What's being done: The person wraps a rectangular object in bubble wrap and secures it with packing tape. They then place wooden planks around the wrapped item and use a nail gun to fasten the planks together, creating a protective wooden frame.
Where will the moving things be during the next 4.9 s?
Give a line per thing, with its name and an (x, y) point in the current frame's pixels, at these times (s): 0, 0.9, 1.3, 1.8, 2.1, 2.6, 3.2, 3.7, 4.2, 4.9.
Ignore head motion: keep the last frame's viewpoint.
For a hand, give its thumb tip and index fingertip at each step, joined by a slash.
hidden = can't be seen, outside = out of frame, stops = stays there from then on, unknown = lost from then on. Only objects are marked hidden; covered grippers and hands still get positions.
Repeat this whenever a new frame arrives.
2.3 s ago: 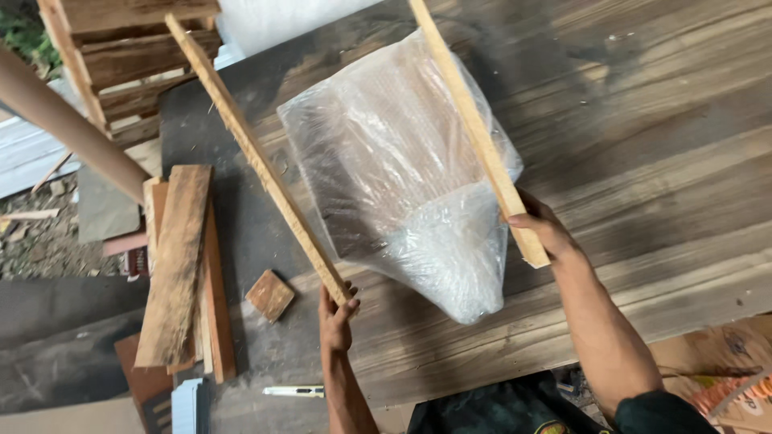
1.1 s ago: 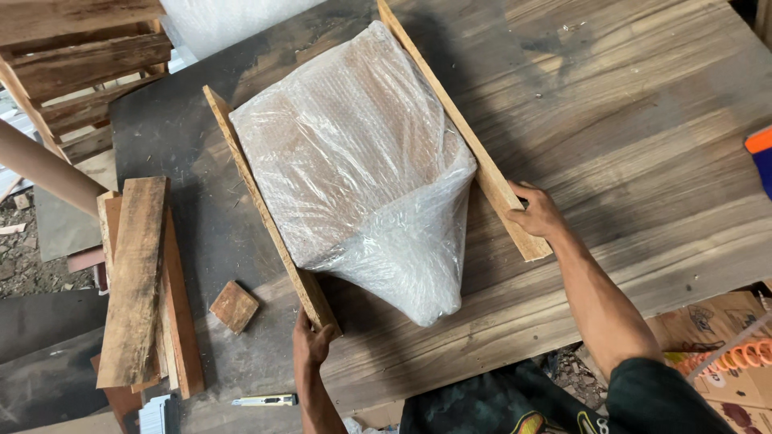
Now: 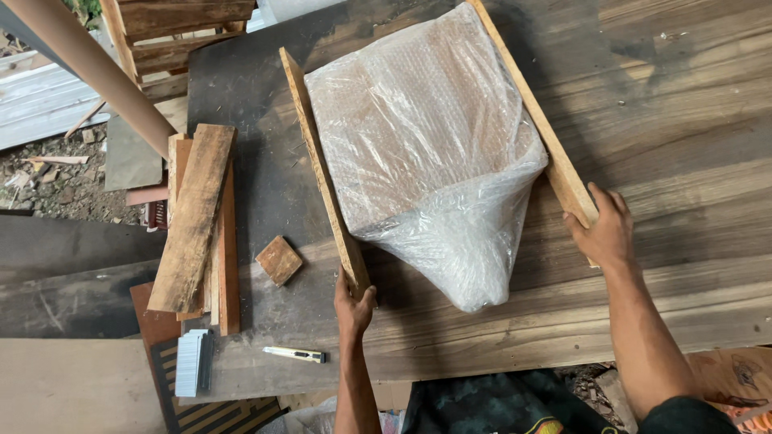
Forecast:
rough-edged light wooden plank: (323, 178) (317, 182) (317, 182) (309, 195) (312, 189) stops
smooth light wooden plank: (540, 127) (515, 144) (515, 144) (515, 144) (515, 144) (515, 144) (586, 97) (581, 107) (599, 96) (593, 93)
dark-stained wide wooden plank: (193, 218) (193, 218) (193, 218) (189, 207) (190, 206) (371, 195) (471, 227) (470, 235) (483, 244) (478, 255)
left hand: (373, 288)/(340, 264) (325, 332)/(342, 305) (315, 309)/(335, 293) (211, 288)/(161, 282) (216, 288)/(170, 279) (305, 311)/(279, 257) (379, 307)/(361, 239) (556, 260)/(547, 187) (554, 269)/(556, 205) (597, 211)/(559, 203)
right hand: (569, 216)/(590, 183) (332, 375)/(317, 332) (305, 357)/(298, 315) (303, 304)/(304, 274) (270, 289)/(280, 258) (470, 189)/(499, 177) (581, 226)/(617, 186) (594, 278)/(603, 235) (587, 252)/(589, 225) (594, 254)/(595, 235)

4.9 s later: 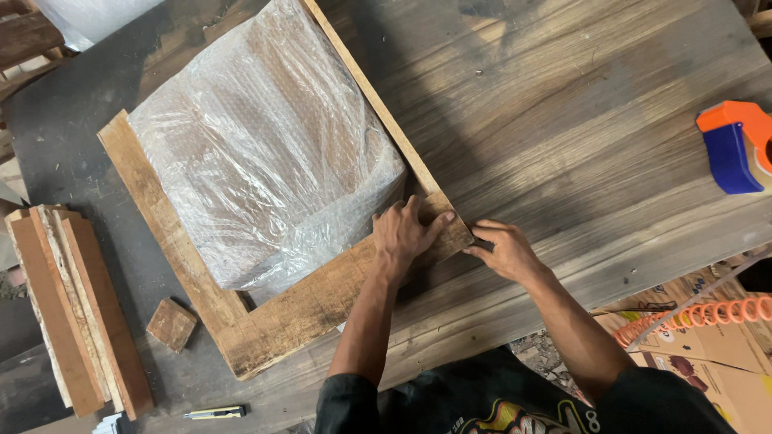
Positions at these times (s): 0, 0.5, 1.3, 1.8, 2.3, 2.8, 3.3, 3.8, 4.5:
smooth light wooden plank: (382, 115) (383, 110) (384, 111) (381, 108) (379, 102) (382, 91) (377, 90) (372, 93) (368, 93)
left hand: (448, 217)/(420, 207) (464, 194)/(438, 208) (450, 197)/(426, 197) (452, 198)/(426, 196) (450, 198)/(425, 197) (436, 193)/(421, 197) (436, 191)/(413, 213) stops
right hand: (466, 249)/(464, 230) (468, 246)/(464, 236) (470, 243)/(470, 241) (461, 247)/(465, 227) (461, 247)/(464, 230) (462, 244)/(467, 233) (460, 244)/(463, 237) (464, 246)/(465, 241) (460, 255)/(462, 213)

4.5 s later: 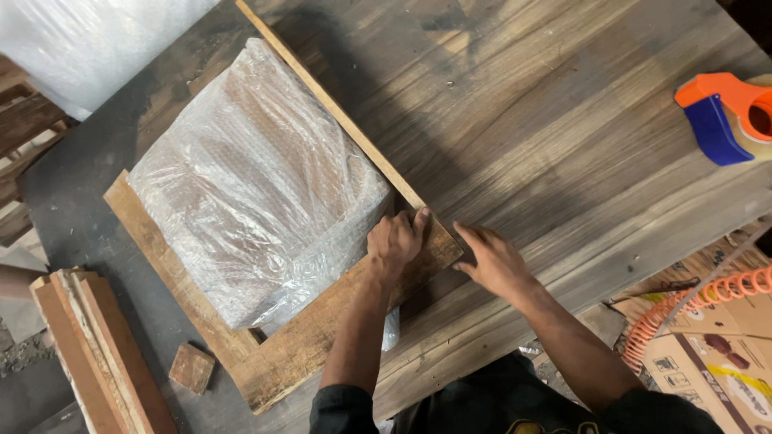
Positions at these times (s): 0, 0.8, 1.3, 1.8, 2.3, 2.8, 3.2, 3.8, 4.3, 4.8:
rough-edged light wooden plank: (185, 287) (185, 287) (189, 288) (194, 268) stops
smooth light wooden plank: (345, 123) (392, 100) stops
dark-stained wide wooden plank: (343, 313) (350, 302) (365, 286) (367, 285) (357, 300) (352, 303) (353, 303) (287, 217) (287, 200) (281, 203)
left hand: (424, 211)/(406, 230) (271, 393)/(261, 416) (243, 406)/(252, 411) (273, 375)/(263, 366) (299, 399)/(266, 382) (291, 402)/(245, 367) (261, 374)/(241, 354) (204, 288)/(187, 284) (192, 271)/(191, 268) (184, 274)/(195, 273)
right hand: (458, 266)/(453, 226) (428, 282)/(438, 235) (428, 263)/(449, 223) (427, 262)/(450, 220) (435, 257)/(450, 220) (441, 278)/(447, 220) (448, 273)/(435, 209) (375, 179)/(361, 124) (368, 127)/(371, 109) (355, 129)/(379, 113)

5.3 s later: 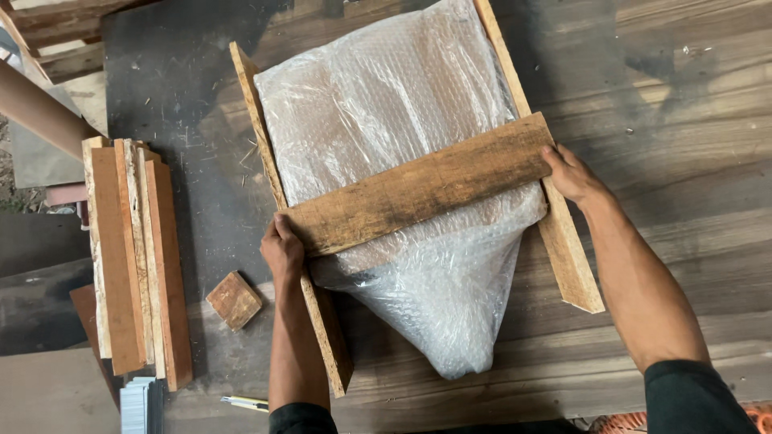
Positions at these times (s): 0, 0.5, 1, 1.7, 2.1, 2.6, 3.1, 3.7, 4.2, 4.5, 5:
dark-stained wide wooden plank: (417, 184) (418, 186) (419, 186) (420, 186) (419, 187) (416, 187) (417, 190) (447, 274) (447, 306) stops
left hand: (279, 215)/(288, 215) (280, 216)/(284, 215) (278, 215)/(287, 216) (276, 215)/(288, 217) (277, 216)/(286, 217) (278, 216)/(286, 216) (279, 221)/(287, 221) (296, 305)/(303, 305) (307, 334)/(304, 325) (326, 352)/(272, 348) (609, 391)/(595, 362)
right hand: (544, 148)/(553, 151) (548, 152)/(543, 156) (549, 150)/(545, 150) (546, 147)/(543, 147) (547, 147)/(543, 149) (544, 148)/(539, 148) (543, 151)/(543, 149) (588, 235)/(591, 227) (579, 277)/(582, 262) (595, 325)/(622, 292) outside/(627, 390)

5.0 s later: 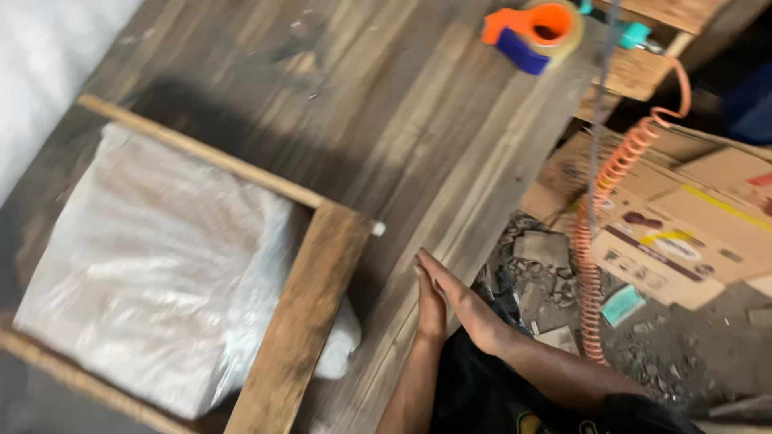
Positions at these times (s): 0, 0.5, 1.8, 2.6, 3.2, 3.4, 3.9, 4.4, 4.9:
dark-stained wide wooden plank: (296, 332) (296, 332) (296, 332) (296, 332) (296, 332) (311, 335) stops
teal pneumatic nail gun: (613, 24) (613, 24) outside (659, 101) (512, 159) (454, 130) (423, 118) (424, 141) (427, 148)
left hand: (417, 269)/(421, 253) (574, 112)/(562, 113) (557, 75)/(538, 75) (585, 71)/(573, 56) (424, 238)/(402, 218) (384, 224)/(327, 187) (393, 227)/(337, 191) (391, 225)/(334, 191) (374, 220)/(331, 182)
right hand: (440, 289)/(426, 257) (632, 78)/(634, 67) (639, 14)/(642, 3) (637, 55)/(613, 66) (556, 88)/(541, 89) (503, 98)/(490, 94) (440, 139)/(416, 117) (428, 179)/(404, 145) (432, 186)/(409, 150)

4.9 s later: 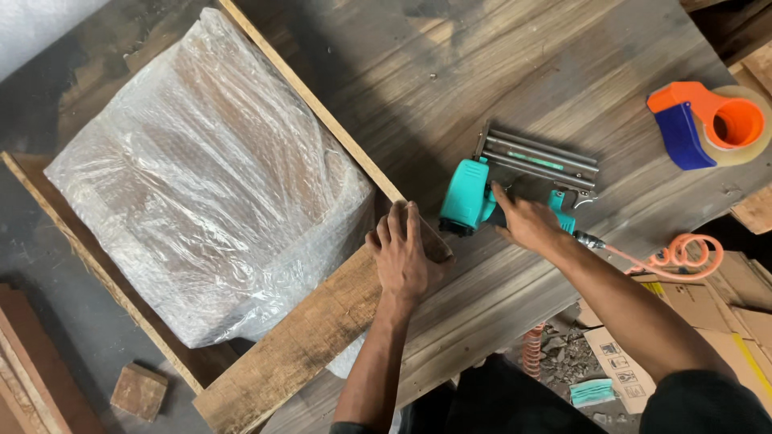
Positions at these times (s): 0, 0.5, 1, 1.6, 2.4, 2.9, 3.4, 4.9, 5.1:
smooth light wooden plank: (332, 124) (332, 124) (332, 124) (332, 124) (332, 124) (335, 130) (342, 137) stops
teal pneumatic nail gun: (516, 193) (524, 182) (550, 177) (506, 173) (510, 195) stops
left hand: (436, 254)/(414, 199) (454, 268)/(407, 203) (449, 263)/(401, 203) (445, 277)/(406, 208) (448, 275)/(404, 208) (438, 226)/(400, 218) (419, 216)/(372, 191) (414, 211)/(385, 178) (412, 209)/(386, 177)
right hand: (499, 231)/(495, 184) (516, 223)/(500, 175) (584, 198)/(527, 160) (497, 217)/(485, 172) (446, 260)/(439, 250) (448, 262)/(443, 253) (451, 261)/(451, 257) (451, 259)/(464, 260) (450, 258)/(463, 259)

